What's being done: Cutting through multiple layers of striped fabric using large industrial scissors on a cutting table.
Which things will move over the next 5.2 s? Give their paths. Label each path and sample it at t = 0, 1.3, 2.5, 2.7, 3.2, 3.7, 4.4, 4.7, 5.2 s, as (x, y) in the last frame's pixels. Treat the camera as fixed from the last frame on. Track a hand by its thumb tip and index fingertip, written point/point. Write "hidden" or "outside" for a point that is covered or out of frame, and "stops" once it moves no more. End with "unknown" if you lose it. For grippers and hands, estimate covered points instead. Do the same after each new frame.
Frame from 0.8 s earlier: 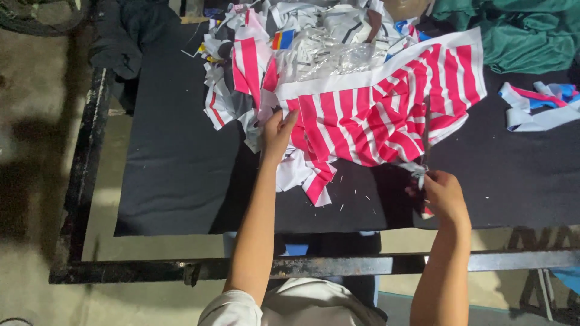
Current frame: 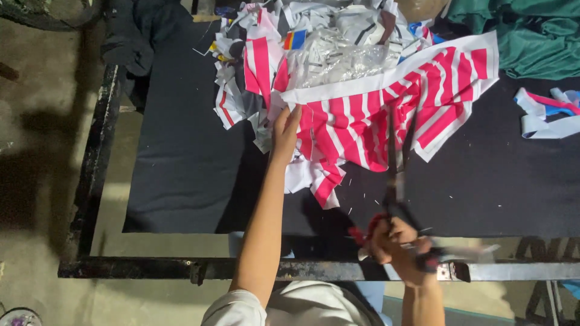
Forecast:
large metal scissors: (395, 197) (344, 183) (337, 174) stops
left hand: (299, 109)/(303, 105) (307, 114)/(305, 101) (308, 114)/(300, 110) (308, 111)/(302, 109) (313, 113)/(307, 111) (303, 115)/(304, 110) (298, 119)/(296, 113) (298, 117)/(292, 110) (297, 117)/(290, 111)
right hand: (404, 246)/(383, 240) (357, 234)/(343, 229) (336, 211)/(336, 210) (330, 210)/(334, 216) (334, 210)/(330, 213) (330, 206)/(331, 210) (338, 203)/(338, 213) stops

